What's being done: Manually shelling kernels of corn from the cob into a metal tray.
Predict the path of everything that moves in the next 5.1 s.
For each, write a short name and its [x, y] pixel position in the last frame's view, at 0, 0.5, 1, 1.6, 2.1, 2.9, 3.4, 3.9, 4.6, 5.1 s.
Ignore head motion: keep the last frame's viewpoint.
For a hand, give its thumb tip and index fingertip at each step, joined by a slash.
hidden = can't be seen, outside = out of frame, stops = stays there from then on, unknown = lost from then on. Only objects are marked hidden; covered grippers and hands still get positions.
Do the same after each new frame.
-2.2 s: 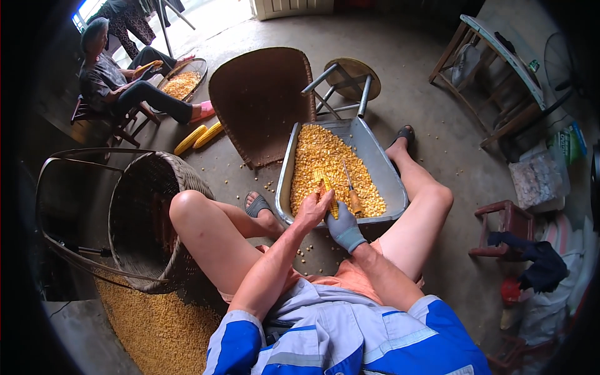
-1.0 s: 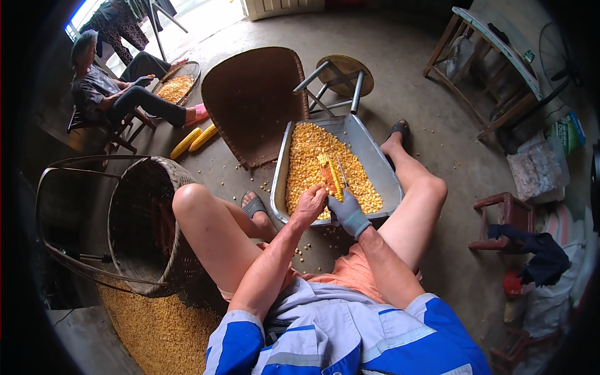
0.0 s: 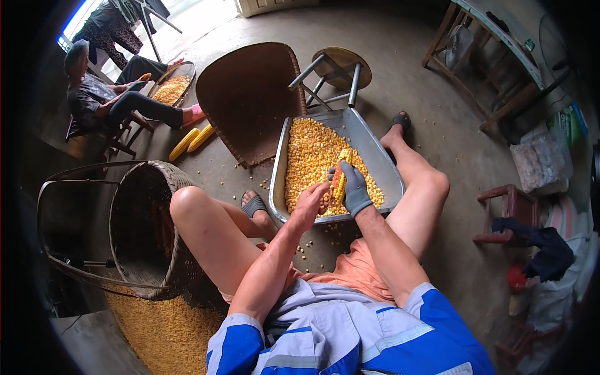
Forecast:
partly shelled corn cob: [338, 179] [339, 183] [341, 183] [339, 183] [333, 185] [326, 173] [322, 183] stops
left hand: [327, 185]/[332, 190] [325, 184]/[331, 196] [337, 189]/[340, 199] [332, 186]/[336, 200] [330, 183]/[332, 198] [321, 170]/[325, 183] [317, 171]/[319, 187] [312, 169]/[317, 183] [311, 171]/[316, 186] [314, 174]/[318, 188]
right hand: [342, 163]/[333, 168] [345, 163]/[338, 171] [352, 164]/[342, 173] [346, 167]/[339, 174] [343, 170]/[332, 175] [326, 185]/[325, 187] [322, 193]/[324, 201] [319, 196]/[322, 202] [318, 202]/[326, 199] [319, 201]/[327, 199]

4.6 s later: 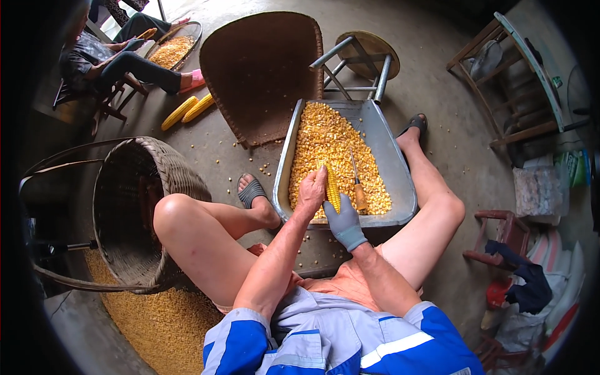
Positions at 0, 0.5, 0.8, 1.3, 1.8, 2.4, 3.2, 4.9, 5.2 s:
partly shelled corn cob: [331, 187] [334, 186] [335, 184] [335, 185] [340, 182] [338, 180] [331, 177] [350, 193] [348, 194]
left hand: [324, 168]/[326, 185] [326, 171]/[328, 186] [328, 174]/[331, 187] [334, 182]/[332, 191] [343, 187]/[340, 195] [341, 190]/[339, 191] [324, 182]/[328, 186] [341, 196]/[343, 211] [343, 190]/[341, 204]
right hand: [326, 203]/[335, 199] [328, 202]/[336, 200] [331, 200]/[334, 203] [329, 205]/[337, 197] [335, 201]/[341, 194] [332, 198]/[338, 193] [336, 182]/[336, 179] [363, 166]/[353, 175] [364, 169]/[349, 174]

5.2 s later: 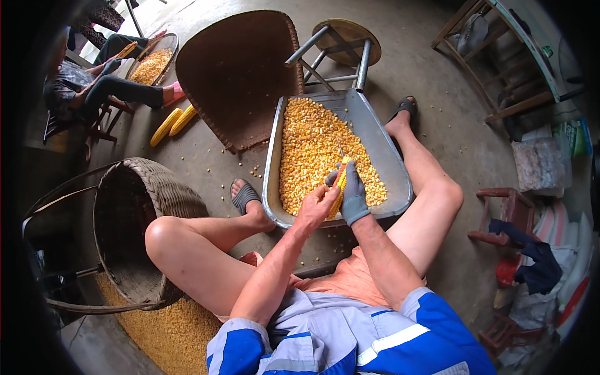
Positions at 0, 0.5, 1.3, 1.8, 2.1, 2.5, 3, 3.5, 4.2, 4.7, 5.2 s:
partly shelled corn cob: [338, 188] [334, 191] [315, 179] [316, 177] [312, 178] [310, 183] [309, 184] [310, 184] stops
left hand: [332, 186]/[332, 200] [327, 182]/[332, 189] [318, 174]/[317, 183] [307, 168]/[313, 177] [303, 172]/[309, 182] [300, 165]/[308, 180] [297, 165]/[306, 176] [293, 170]/[303, 176] [295, 172]/[303, 177] [294, 166]/[304, 179] [298, 167]/[306, 176]
right hand: [352, 161]/[337, 168] [347, 165]/[334, 169] [316, 198]/[324, 183] [316, 193]/[322, 188] [311, 197]/[318, 188] [310, 203]/[319, 187] [309, 204]/[319, 186] [308, 203]/[319, 184] [310, 204]/[320, 183] stops

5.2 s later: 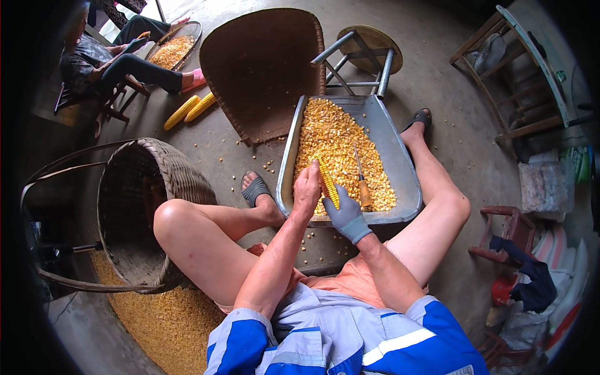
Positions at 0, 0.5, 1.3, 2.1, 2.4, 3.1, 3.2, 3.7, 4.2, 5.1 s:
partly shelled corn cob: [327, 183] [330, 182] [329, 180] [333, 176] [326, 175] [346, 189] [346, 189] [340, 180] [343, 180] [346, 186]
left hand: [313, 165]/[320, 175] [318, 167]/[320, 176] [331, 176]/[328, 186] [334, 178]/[331, 175] [327, 173]/[327, 172] [349, 205]/[339, 192] [347, 205]/[338, 194] [347, 199]/[343, 194] [348, 201]/[342, 204] [347, 205]/[342, 198]
right hand: [324, 201]/[334, 185] [326, 197]/[336, 185] [327, 197]/[336, 185] [327, 195]/[335, 186] [329, 193]/[336, 184] [355, 173]/[359, 183] [356, 172]/[360, 182] [355, 170]/[355, 179] stops

